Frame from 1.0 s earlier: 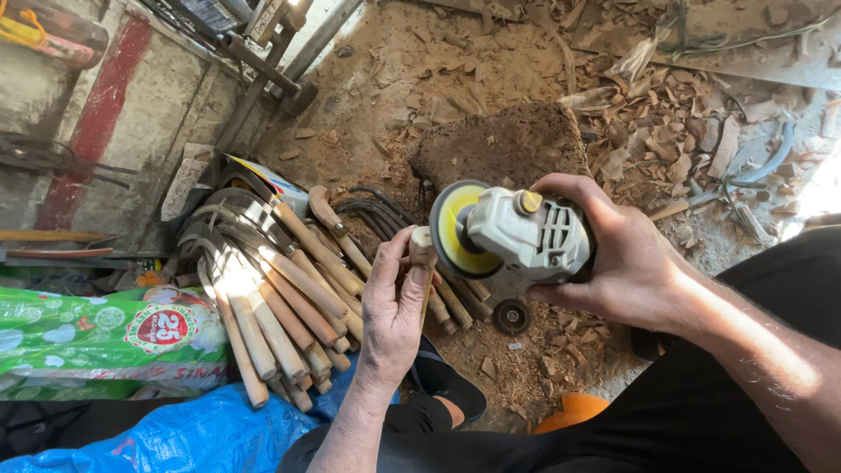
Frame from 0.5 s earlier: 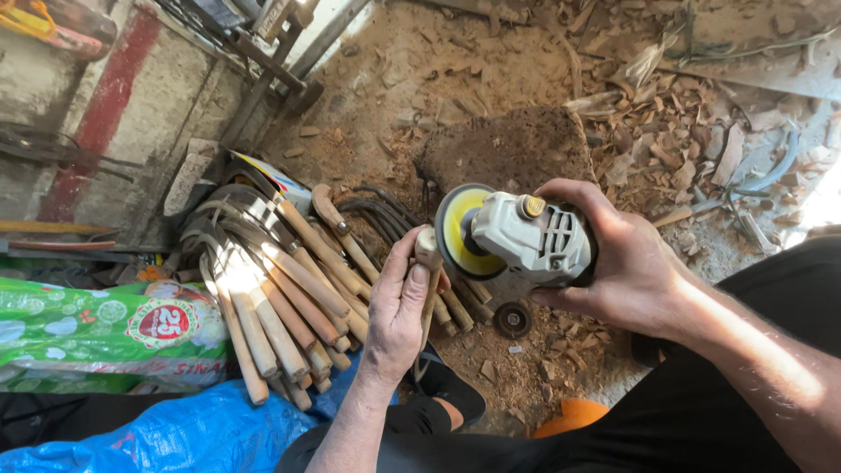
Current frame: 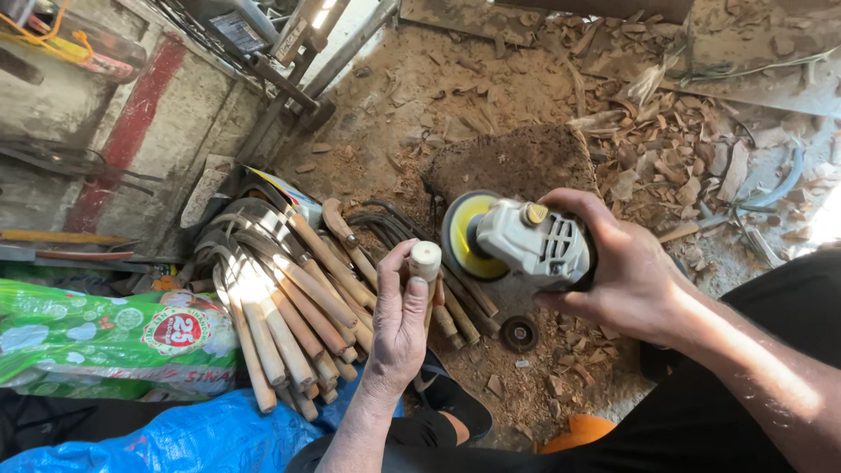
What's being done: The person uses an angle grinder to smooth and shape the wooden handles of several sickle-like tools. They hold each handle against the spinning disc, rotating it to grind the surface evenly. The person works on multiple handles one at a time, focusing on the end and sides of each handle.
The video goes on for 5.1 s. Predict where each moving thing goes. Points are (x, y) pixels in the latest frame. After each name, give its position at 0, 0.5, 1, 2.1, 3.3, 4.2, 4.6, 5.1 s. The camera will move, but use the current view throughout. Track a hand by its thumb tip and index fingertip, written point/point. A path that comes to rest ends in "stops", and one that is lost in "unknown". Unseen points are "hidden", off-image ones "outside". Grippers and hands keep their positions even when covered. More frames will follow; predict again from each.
angle grinder with yellow disc: (532, 242) (526, 255) (523, 261) (525, 261) (533, 254) (536, 268) (577, 201) (671, 169)
sickle with pale wooden handle: (426, 276) (425, 283) (425, 283) (428, 290) (428, 302) (434, 309) (423, 306) (392, 230)
left hand: (421, 281)/(423, 247) (433, 292)/(428, 261) (434, 293)/(427, 262) (418, 284)/(428, 259) (406, 285)/(434, 271) (402, 283)/(433, 280) (386, 292)/(425, 253) (335, 251)/(329, 242)
right hand: (543, 302)/(546, 197) (536, 316)/(536, 210) (540, 324)/(536, 221) (542, 322)/(536, 218) (550, 312)/(541, 211) (554, 327)/(532, 221) (561, 271)/(590, 166) (666, 179)/(669, 100)

